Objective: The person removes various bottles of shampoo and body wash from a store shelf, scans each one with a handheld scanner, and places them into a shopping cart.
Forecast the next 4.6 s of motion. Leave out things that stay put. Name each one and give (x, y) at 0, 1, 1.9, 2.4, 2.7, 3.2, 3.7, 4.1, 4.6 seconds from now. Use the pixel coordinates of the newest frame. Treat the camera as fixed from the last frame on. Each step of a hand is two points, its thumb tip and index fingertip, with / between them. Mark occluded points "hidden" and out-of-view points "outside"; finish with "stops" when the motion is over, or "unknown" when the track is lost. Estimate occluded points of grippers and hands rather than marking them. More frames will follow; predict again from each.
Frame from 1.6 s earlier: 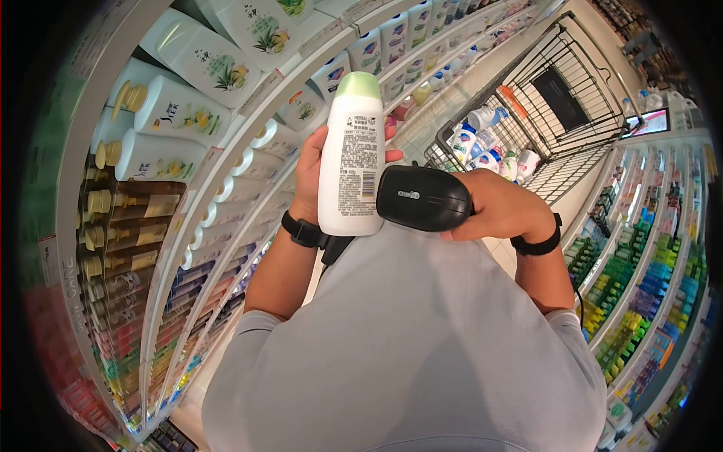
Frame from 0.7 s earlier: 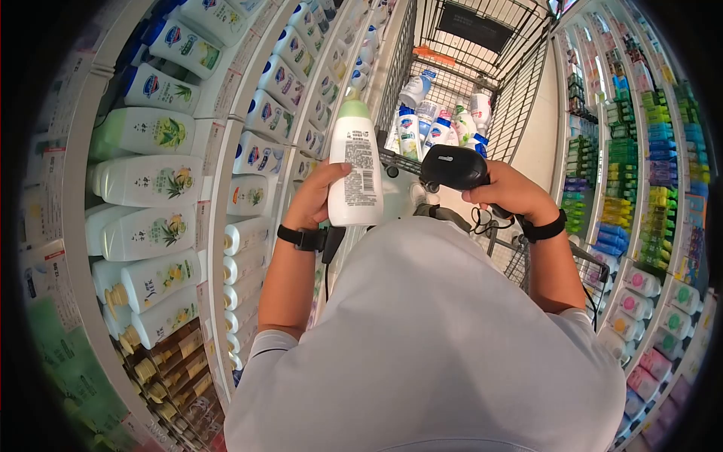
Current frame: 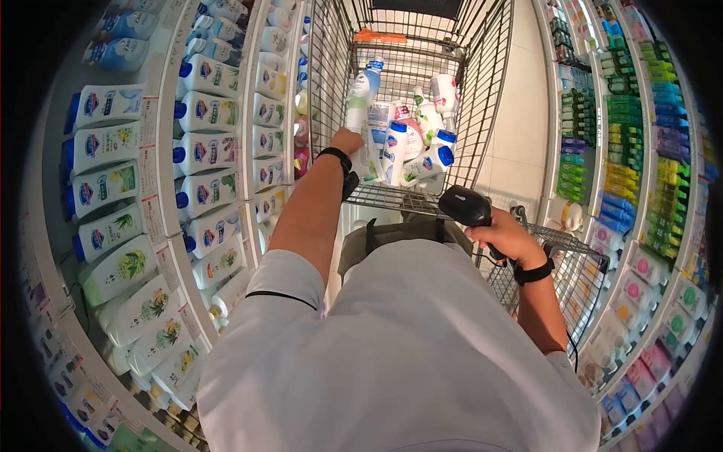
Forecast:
black handheld barcode scanner: (465, 207) (342, 228) (331, 249) (306, 255) (289, 289) (276, 342) (283, 314) (287, 331) (301, 321)
white bottle with green cap: (357, 113) (347, 139) stops
white bottle with pale gold cap: (140, 312) (140, 312) (138, 325) (183, 361) (252, 303) (242, 271) (235, 301) (246, 304) (255, 293)
left hand: (362, 142)/(353, 140) (150, 322)/(130, 333) (127, 338)/(121, 343) (162, 411)/(138, 380) (188, 326)/(187, 293) (224, 305)/(248, 268) (215, 328)/(227, 277) (222, 325)/(238, 275) (233, 308)/(258, 261)
right hand: (468, 234)/(464, 223) (365, 247)/(367, 239) (355, 270)/(354, 260) (338, 289)/(316, 258) (323, 319)/(297, 292) (308, 359)/(259, 331) (319, 341)/(295, 315) (321, 354)/(301, 328) (336, 345)/(320, 319)

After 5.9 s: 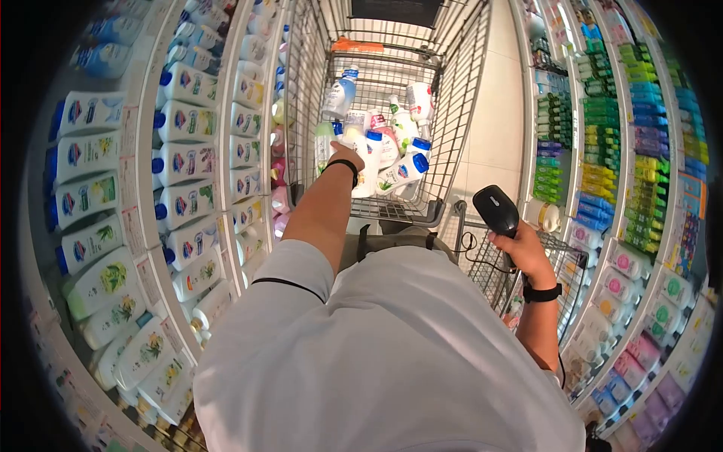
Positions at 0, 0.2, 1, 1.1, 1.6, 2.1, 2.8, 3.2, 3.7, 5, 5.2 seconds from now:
black handheld barcode scanner: (496, 211) (478, 195) (315, 268) (311, 274) (306, 280) (281, 289) (255, 377) (257, 345) (267, 344) (366, 261) (401, 238)
white bottle with pale gold cap: (359, 160) (351, 147) (347, 162) stops
white bottle with pale gold cap: (142, 353) (142, 353) (140, 351) (139, 347) (142, 354) (153, 377) (225, 293) (230, 305) (231, 299) (308, 175) (337, 146)
left hand: (363, 163)/(332, 139) (363, 163)/(345, 144) (126, 380)/(116, 401) (124, 375)/(113, 394) (131, 374)/(123, 387) (164, 430)/(137, 419) (197, 334)/(214, 298) (198, 330)/(213, 292) (197, 315)/(214, 283) (295, 159)/(314, 155) (349, 135)/(329, 121)
right hand: (491, 237)/(494, 226) (477, 225)/(478, 215) (344, 289)/(339, 278) (340, 294)/(336, 283) (335, 303)/(330, 290) (318, 320)/(301, 297) (288, 392)/(233, 363) (293, 370)/(271, 348) (299, 367)/(278, 342) (387, 297)/(375, 270) (417, 271)/(405, 244)

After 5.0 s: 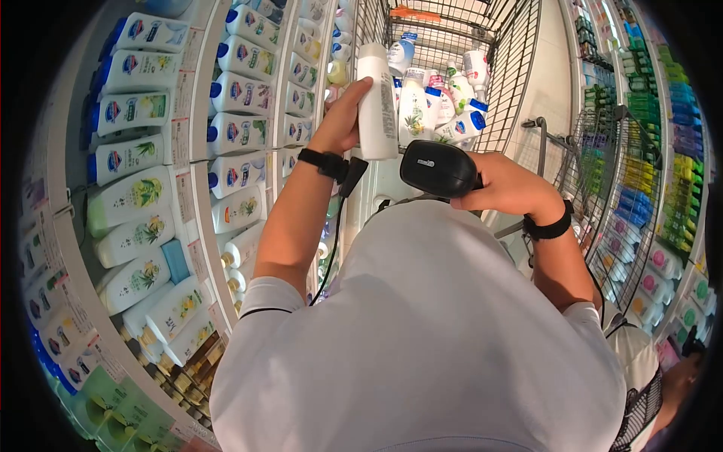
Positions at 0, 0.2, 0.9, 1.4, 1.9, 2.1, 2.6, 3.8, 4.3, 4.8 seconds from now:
black handheld barcode scanner: (438, 169) (469, 160) (475, 153) (360, 217) (327, 253) (326, 249) (320, 242) (305, 317) (316, 299) (382, 230)
white bottle with pale gold cap: (376, 102) (402, 87) (382, 102) stops
white bottle with gold pump: (175, 310) (175, 310) (175, 310) (175, 310) (173, 308) (165, 313) (161, 322) (269, 291) (271, 257) (323, 168)
left hand: (368, 80)/(384, 84) (415, 76)/(394, 65) (407, 108)/(376, 91) (176, 289)/(157, 300) (153, 322)/(146, 344) (158, 322)/(142, 352) (152, 329)/(148, 354) (222, 319)/(242, 262) (231, 268)/(260, 227) (295, 155)/(334, 138)
right hand: (458, 207)/(444, 183) (485, 193)/(472, 169) (493, 184)/(480, 165) (392, 237)/(377, 225) (357, 269)/(344, 257) (356, 266)/(344, 253) (351, 257)/(339, 243) (344, 337)/(303, 316) (356, 323)/(328, 298) (411, 267)/(398, 237)

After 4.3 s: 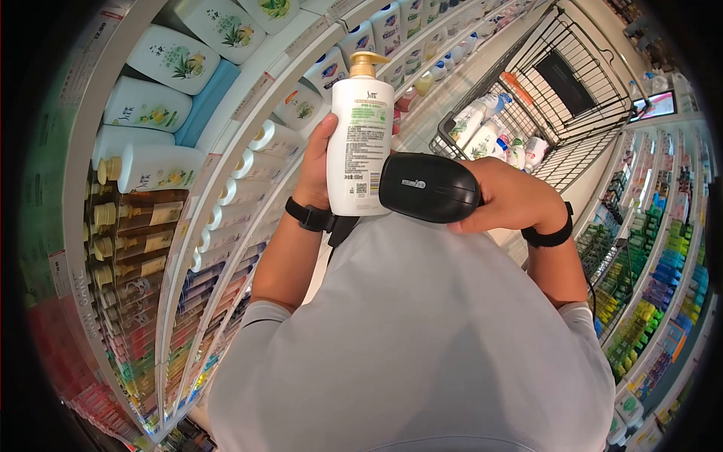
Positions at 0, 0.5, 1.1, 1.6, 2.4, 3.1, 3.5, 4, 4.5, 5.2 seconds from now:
black handheld barcode scanner: (428, 188) (496, 179) (542, 201) (544, 198) (432, 189) (375, 215) (365, 220) (371, 208) (292, 304) (320, 256)
white bottle with gold pump: (360, 140) (457, 114) (509, 148) (508, 166) (500, 170) stops
white bottle with gold pump: (157, 168) (157, 168) (157, 168) (157, 168) (157, 168) (162, 158) (161, 157) (149, 192) (268, 204) (266, 223)
left hand: (328, 111)/(383, 107) (457, 88)/(474, 106) (517, 158)/(505, 124) (503, 186)/(496, 154) (281, 148)/(258, 135) (145, 160)/(119, 180) (156, 165)/(119, 178) (145, 235)/(94, 251) (196, 232)/(224, 189) (205, 234)/(248, 200)
right hand: (459, 229)/(437, 195) (507, 216)/(498, 194) (547, 223)/(540, 208) (549, 215)/(542, 205) (450, 216)/(442, 207) (390, 244)/(384, 224) (381, 249)/(375, 231) (387, 249)/(378, 224) (327, 345)/(267, 274) (350, 300)/(321, 260)

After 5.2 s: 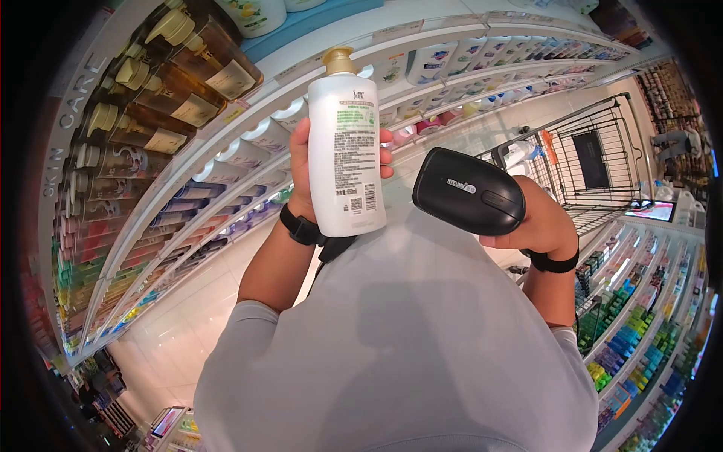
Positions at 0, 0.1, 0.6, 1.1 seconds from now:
black handheld barcode scanner: (468, 192) (457, 193) (429, 200) (507, 200)
white bottle with gold pump: (345, 149) (342, 145) (347, 143) (432, 135)
left hand: (297, 118)/(376, 110) (295, 113)/(375, 108) (303, 107)/(381, 106) (449, 102)/(465, 122)
right hand: (481, 244)/(464, 196) (475, 242)/(457, 196) (458, 239)/(437, 203) (516, 241)/(506, 211)

